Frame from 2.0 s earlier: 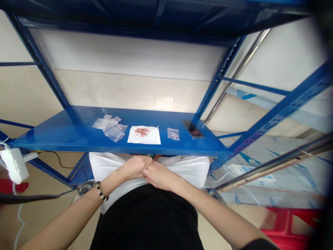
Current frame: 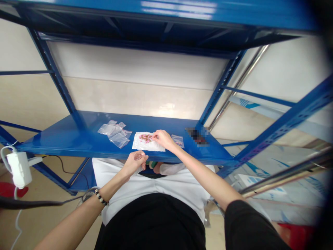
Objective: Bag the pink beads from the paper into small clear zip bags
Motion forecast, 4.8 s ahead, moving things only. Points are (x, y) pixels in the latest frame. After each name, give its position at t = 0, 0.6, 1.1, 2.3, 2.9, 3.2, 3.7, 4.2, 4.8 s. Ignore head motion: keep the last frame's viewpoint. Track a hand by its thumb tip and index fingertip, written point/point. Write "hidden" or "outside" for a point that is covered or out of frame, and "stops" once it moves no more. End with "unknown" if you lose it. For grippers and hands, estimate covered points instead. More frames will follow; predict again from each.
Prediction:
left hand: (150, 156)/(145, 159) (150, 157)/(145, 163) (150, 156)/(145, 159) (149, 156)/(144, 161) (150, 155)/(144, 158) (150, 155)/(145, 159) (153, 161)/(147, 166) (153, 158)/(147, 161) (151, 157)/(147, 163)
right hand: (153, 138)/(153, 139) (140, 152)/(141, 155) (154, 134)/(154, 135) unknown

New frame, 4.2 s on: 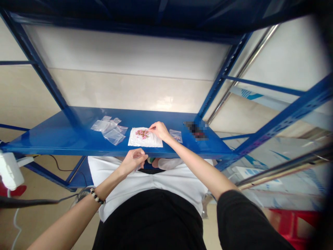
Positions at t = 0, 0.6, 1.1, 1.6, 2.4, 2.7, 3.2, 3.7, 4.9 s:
small clear zip bag: (138, 156) (136, 161) (135, 160) (134, 160) (141, 168) (150, 167) (153, 160) (147, 166) (151, 166)
left hand: (149, 155)/(143, 158) (147, 154)/(143, 160) (146, 151)/(140, 156) (144, 151)/(140, 155) (151, 163)/(150, 165) (157, 172)/(162, 166) (150, 157)/(153, 161) (148, 155)/(147, 156) (151, 159)/(150, 159)
right hand: (149, 130)/(149, 130) (136, 147)/(135, 149) (145, 133)/(144, 134) (146, 135)/(146, 136) (143, 158)/(143, 162) (155, 157)/(156, 161) (159, 155)/(158, 152) (154, 160)/(153, 155) (154, 161)/(154, 161)

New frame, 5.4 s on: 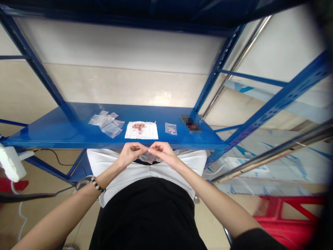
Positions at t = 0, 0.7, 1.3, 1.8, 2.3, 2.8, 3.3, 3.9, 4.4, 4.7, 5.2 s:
small clear zip bag: (148, 156) (145, 149) (147, 155) (149, 158) (151, 158) (156, 151) (173, 126) stops
small clear zip bag: (111, 129) (111, 129) (111, 129) (111, 129) (111, 129) (111, 129) (111, 129) (110, 128) (109, 129) (133, 159) (147, 160)
left hand: (147, 149)/(147, 150) (140, 141)/(141, 144) (148, 150)/(150, 153) (148, 155)/(148, 158) (147, 156)/(143, 161) (143, 152)/(144, 157) (135, 145)/(139, 142) (143, 168)/(143, 170) unknown
right hand: (150, 149)/(149, 151) (155, 144)/(156, 146) (149, 149)/(149, 151) (150, 153)/(152, 155) (150, 155)/(152, 156) (159, 143)/(159, 145) (172, 115)/(173, 117) (120, 131)/(115, 129) (122, 130)/(122, 130) (143, 153)/(143, 152) (150, 152)/(144, 154)

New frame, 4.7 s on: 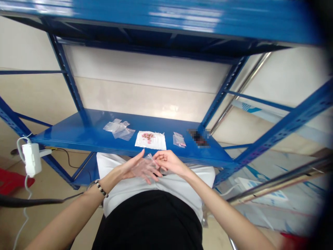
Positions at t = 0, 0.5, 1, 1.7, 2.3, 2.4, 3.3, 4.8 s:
small clear zip bag: (145, 167) (158, 169) hidden hidden hidden hidden hidden (145, 159)
left hand: (148, 151)/(159, 169) (160, 166)/(161, 171) (155, 169)/(158, 166) (150, 179)/(153, 177) (154, 184)/(157, 182) (154, 183)/(157, 182) (151, 171)/(152, 171) (156, 160)/(149, 161)
right hand: (153, 162)/(152, 161) (159, 162)/(154, 163) (161, 169)/(150, 167) (157, 182)/(148, 182) (152, 189)/(150, 190) (152, 189)/(151, 191) (156, 179)/(149, 178) (155, 136)/(155, 137)

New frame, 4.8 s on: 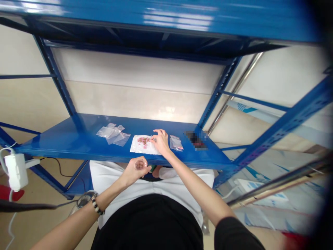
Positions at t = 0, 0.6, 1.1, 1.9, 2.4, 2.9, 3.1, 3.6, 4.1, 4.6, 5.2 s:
small clear zip bag: (139, 167) (139, 164) (138, 163) (135, 159) (135, 160) (136, 162) (137, 162) (137, 168) stops
left hand: (152, 167)/(145, 168) (151, 164)/(144, 165) (150, 165)/(145, 164) (147, 157)/(141, 160) (146, 158)/(141, 160) (146, 161)/(142, 162) (147, 159)/(142, 161) (144, 156)/(141, 161) (145, 159)/(142, 163) (146, 158)/(144, 163) (144, 156)/(145, 161)
right hand: (151, 140)/(151, 141) (151, 138)/(151, 139) (139, 160)/(138, 162) (150, 140)/(151, 140) (149, 141)/(150, 142) (138, 159)/(138, 159) (138, 155)/(138, 156) (145, 146)/(146, 146) (139, 148)/(139, 148) (143, 146)/(142, 146) (141, 145)/(140, 145)

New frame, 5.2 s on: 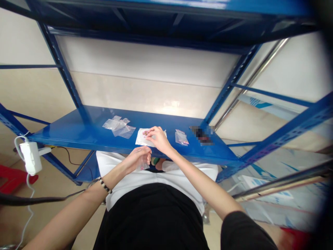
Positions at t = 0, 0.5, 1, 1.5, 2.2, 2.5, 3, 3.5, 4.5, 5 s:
small clear zip bag: (143, 161) (143, 162) (141, 163) (142, 160) (143, 164) (142, 163) (143, 164) (143, 164) (152, 169) (158, 158)
left hand: (150, 149)/(151, 153) (151, 152)/(150, 157) (148, 149)/(145, 155) (149, 149)/(147, 152) (152, 154)/(150, 156) (152, 152)/(150, 154) (154, 155)/(152, 156) (155, 158)/(152, 157) (160, 171)/(165, 165) (158, 162)/(158, 164)
right hand: (146, 138)/(146, 138) (143, 143)/(142, 147) (155, 134)/(153, 136) (151, 138)/(152, 138) (149, 140)/(148, 141) (153, 135)/(151, 134) (148, 134)/(148, 135) (146, 140)/(146, 141) (157, 157)/(157, 159) (166, 150)/(166, 147)

